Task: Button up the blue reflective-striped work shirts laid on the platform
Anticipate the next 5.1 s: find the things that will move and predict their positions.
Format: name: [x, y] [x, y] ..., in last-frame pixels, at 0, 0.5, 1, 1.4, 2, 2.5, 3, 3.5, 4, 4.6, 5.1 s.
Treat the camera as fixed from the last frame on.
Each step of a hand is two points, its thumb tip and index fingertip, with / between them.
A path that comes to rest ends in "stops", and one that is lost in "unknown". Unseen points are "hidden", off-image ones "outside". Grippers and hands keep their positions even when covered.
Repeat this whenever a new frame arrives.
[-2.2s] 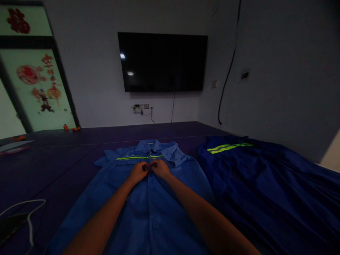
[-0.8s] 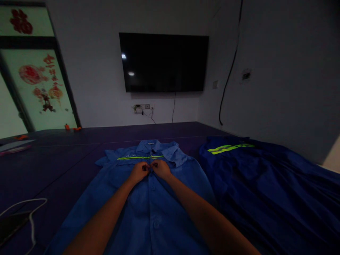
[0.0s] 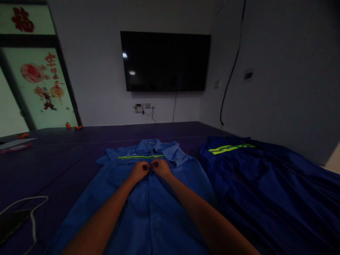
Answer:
light blue work shirt with reflective stripe: [149, 193] [149, 195] [149, 193] [147, 197] [146, 204] [148, 200] stops
left hand: [149, 171]/[151, 170] [148, 171]/[151, 169] [147, 168]/[150, 169] [146, 166]/[148, 168] [147, 185]/[149, 189] [151, 186]/[152, 190] [150, 190]/[151, 192] [149, 190]/[152, 192] [149, 189]/[150, 193] stops
right hand: [154, 167]/[151, 165] [154, 167]/[151, 166] [155, 166]/[151, 164] [158, 164]/[153, 161] [158, 188]/[153, 187] [156, 190]/[152, 188] [158, 191]/[153, 189] [155, 191]/[154, 189] [154, 189]/[155, 189] stops

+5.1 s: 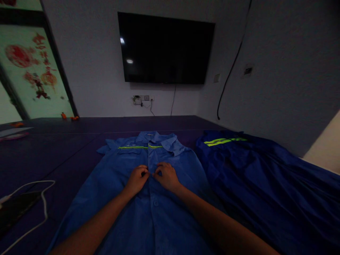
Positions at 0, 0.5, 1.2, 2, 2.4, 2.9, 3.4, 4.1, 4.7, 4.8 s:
left hand: [149, 173]/[150, 177] [149, 173]/[151, 176] [149, 176]/[151, 177] [152, 174]/[153, 177] [150, 173]/[151, 176] [152, 175]/[153, 178] [153, 177]/[155, 179] [155, 180]/[156, 185] [155, 180]/[152, 189] [155, 180]/[152, 188]

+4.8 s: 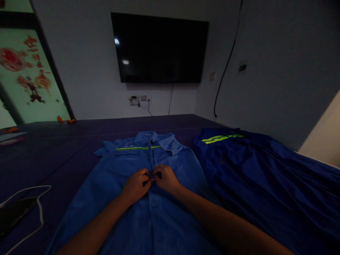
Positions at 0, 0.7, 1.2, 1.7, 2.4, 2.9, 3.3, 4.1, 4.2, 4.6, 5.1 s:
left hand: [153, 180]/[150, 188] [153, 180]/[150, 188] [153, 180]/[150, 188] [153, 181]/[151, 188] [153, 181]/[152, 188] [153, 182]/[152, 188] [152, 182]/[151, 188] [152, 183]/[151, 189] [152, 183]/[152, 188] [153, 183]/[150, 189] [156, 186]/[146, 191]

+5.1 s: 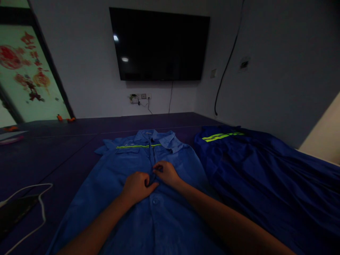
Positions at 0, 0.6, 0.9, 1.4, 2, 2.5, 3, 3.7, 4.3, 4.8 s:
left hand: [157, 184]/[147, 189] [159, 189]/[152, 198] [156, 202]/[149, 203] [152, 204]/[151, 208] [154, 202]/[149, 205] [154, 200]/[147, 205] [155, 201]/[149, 206] [154, 208]/[155, 210] stops
right hand: [154, 171]/[152, 169] [159, 175]/[160, 183] [158, 202]/[162, 206] [153, 208]/[157, 207] [156, 205]/[157, 205] [157, 203]/[158, 204] [158, 204]/[159, 205] [161, 206]/[159, 208] [156, 210]/[164, 216] [164, 210]/[162, 207]

